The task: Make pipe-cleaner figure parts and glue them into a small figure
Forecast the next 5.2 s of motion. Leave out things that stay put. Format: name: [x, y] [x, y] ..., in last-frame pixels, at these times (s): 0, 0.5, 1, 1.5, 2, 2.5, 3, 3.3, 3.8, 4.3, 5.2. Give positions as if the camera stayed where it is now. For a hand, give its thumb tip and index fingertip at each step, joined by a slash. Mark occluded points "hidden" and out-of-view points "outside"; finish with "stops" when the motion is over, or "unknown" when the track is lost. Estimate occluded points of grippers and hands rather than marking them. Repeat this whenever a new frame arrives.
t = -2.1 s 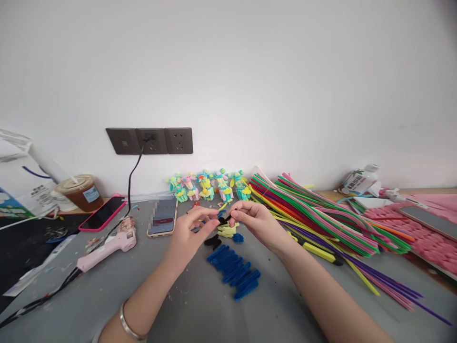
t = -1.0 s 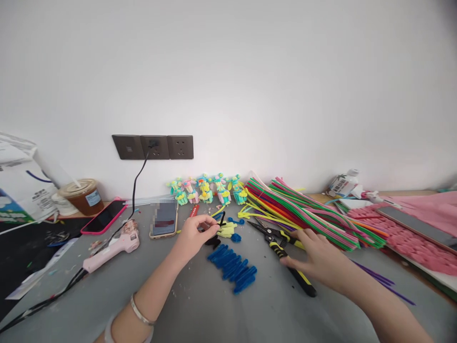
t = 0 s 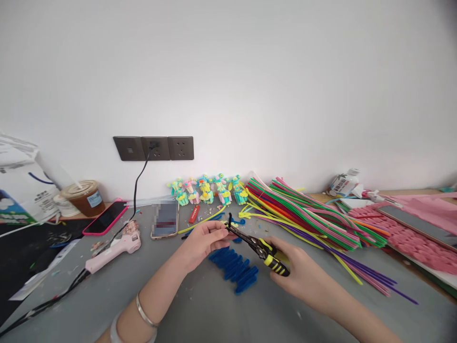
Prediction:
yellow and black pliers: [264, 252] [271, 265] [275, 272] [289, 251] [285, 236] stops
short black pipe-cleaner piece: [228, 229] [232, 236] [236, 237] [231, 237] [234, 237] [228, 232] [231, 241] [232, 241] [233, 233] [232, 248] [206, 247]
left hand: [232, 230]/[228, 231] [237, 239]/[232, 241] [239, 241]/[234, 248] [234, 233]/[232, 236] [235, 237]/[233, 246] [230, 229]/[230, 235] [232, 237]/[232, 247] [233, 238]/[231, 247] [235, 230]/[234, 239] [236, 247]/[232, 255] [209, 236]/[201, 245]
right hand: [274, 268]/[257, 248] [280, 280]/[263, 267] [283, 288]/[268, 275] [289, 262]/[287, 248] [243, 247]/[237, 237] [229, 233]/[231, 234] [232, 246]/[234, 245] [233, 246]/[237, 246] [233, 236]/[237, 239] [232, 251]/[236, 254] [248, 229]/[247, 235]

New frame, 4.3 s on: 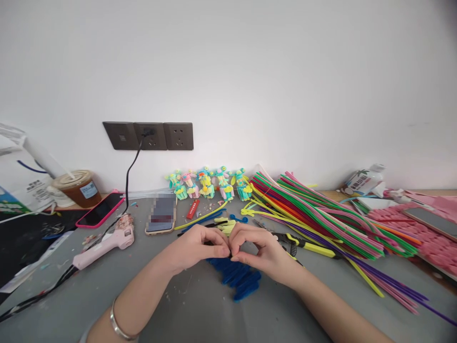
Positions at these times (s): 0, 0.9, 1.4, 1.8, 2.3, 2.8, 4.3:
short black pipe-cleaner piece: [231, 253] [202, 246] hidden hidden hidden hidden hidden
short black pipe-cleaner piece: hidden hidden [231, 238] [225, 228] [229, 238] [226, 232] [227, 228]
left hand: [235, 253]/[231, 260] [206, 235]/[197, 244] [227, 238]/[226, 241] [227, 239]/[221, 245] [232, 241]/[226, 245] [228, 234]/[221, 242] [225, 224]/[222, 233]
right hand: [230, 256]/[234, 259] [250, 228]/[249, 235] [239, 234]/[233, 240] [228, 228]/[223, 228] [231, 231]/[231, 236] [233, 228]/[235, 232] [233, 226]/[236, 235]

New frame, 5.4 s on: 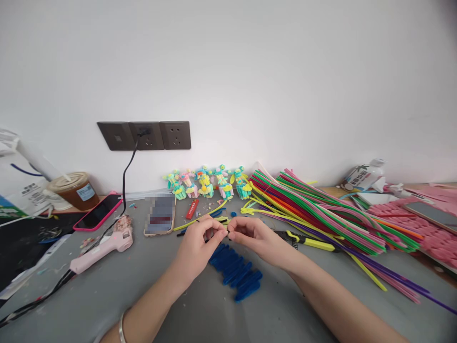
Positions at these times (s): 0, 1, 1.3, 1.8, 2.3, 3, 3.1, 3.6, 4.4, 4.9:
left hand: [225, 229]/[225, 238] [225, 230]/[224, 239] [225, 232]/[224, 241] [220, 220]/[219, 232] [227, 229]/[225, 240] [232, 231]/[224, 245] [232, 231]/[225, 246] [228, 226]/[225, 240] [228, 228]/[227, 249] [225, 234]/[219, 250]
right hand: [226, 234]/[231, 240] [226, 235]/[229, 236] [224, 236]/[229, 241] [225, 227]/[228, 226] [230, 225]/[230, 229] [235, 227]/[236, 234] [236, 227]/[238, 237] [234, 228]/[233, 233] [235, 229]/[234, 234] [235, 229]/[235, 238]

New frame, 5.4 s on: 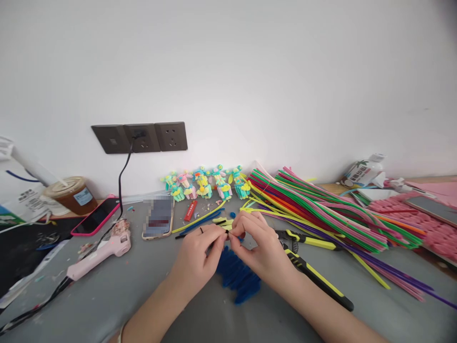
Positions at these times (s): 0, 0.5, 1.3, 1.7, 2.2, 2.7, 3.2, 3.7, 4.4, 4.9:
short black pipe-cleaner piece: [228, 235] [225, 227] [227, 239] [224, 232] [226, 235] [228, 243] [244, 222] [238, 213] [233, 214] [235, 208]
left hand: [223, 235]/[224, 250] [224, 227]/[232, 247] [226, 235]/[224, 243] [226, 226]/[220, 237] [228, 232]/[222, 241] [228, 238]/[226, 250] [208, 225]/[209, 232] [209, 230]/[212, 237] [209, 231]/[213, 237] [206, 227]/[209, 234]
right hand: [235, 232]/[239, 242] [231, 228]/[227, 230] [230, 241]/[230, 241] [226, 234]/[228, 238] [227, 235]/[230, 242] [228, 241]/[232, 248] [244, 223]/[249, 230] [238, 211]/[240, 216] [232, 214]/[236, 217] [236, 208]/[238, 212]

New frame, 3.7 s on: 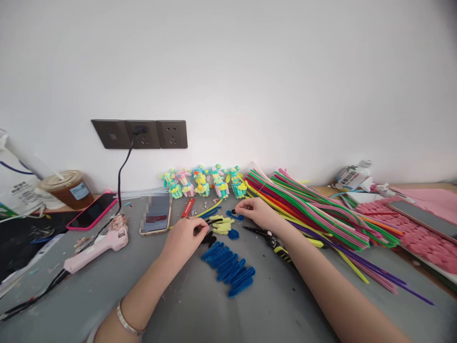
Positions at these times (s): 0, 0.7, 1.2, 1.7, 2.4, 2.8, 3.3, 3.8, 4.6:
short black pipe-cleaner piece: [234, 212] [229, 212] [231, 207] [246, 245] stops
long black pipe cleaner: [213, 221] [213, 221] [213, 221] [213, 221] [213, 221] [213, 221] [204, 226] [208, 224] [215, 230]
left hand: [206, 227]/[208, 233] [206, 228]/[210, 234] [203, 224]/[206, 231] [206, 242]/[206, 242] [202, 235]/[207, 233] [200, 233]/[208, 231] [195, 230]/[197, 231] [203, 219]/[203, 222] [220, 231]/[217, 235]
right hand: [234, 209]/[236, 214] [229, 212]/[232, 215] [232, 206]/[234, 210] [244, 237]/[247, 243] [232, 210]/[236, 222] [233, 210]/[237, 222] [233, 209]/[237, 220] [228, 213]/[227, 216] [230, 223]/[225, 219]

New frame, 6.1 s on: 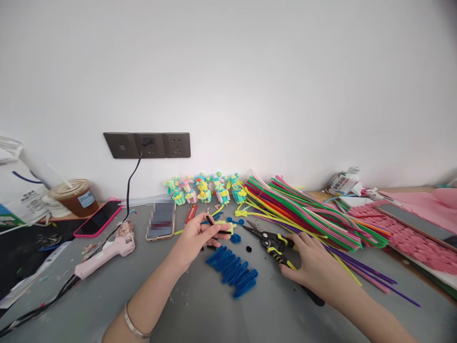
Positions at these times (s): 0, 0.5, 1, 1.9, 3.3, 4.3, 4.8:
yellow and black pliers: [278, 248] [283, 243] [283, 243] [283, 243] [303, 256] [252, 271] [292, 253]
long black pipe cleaner: [217, 229] [229, 240] [227, 228] [231, 243] [221, 229] [224, 232] [211, 225]
left hand: [223, 223]/[214, 227] [234, 244]/[230, 250] [230, 237]/[225, 237] [235, 245]/[225, 250] [228, 235]/[224, 237] [228, 236]/[223, 241] [214, 228]/[213, 235]
right hand: [285, 260]/[285, 245] [238, 238]/[233, 231] [236, 229]/[236, 236] [232, 238]/[233, 243] [308, 279]/[306, 269] [260, 281]/[254, 306] [287, 269]/[288, 251]

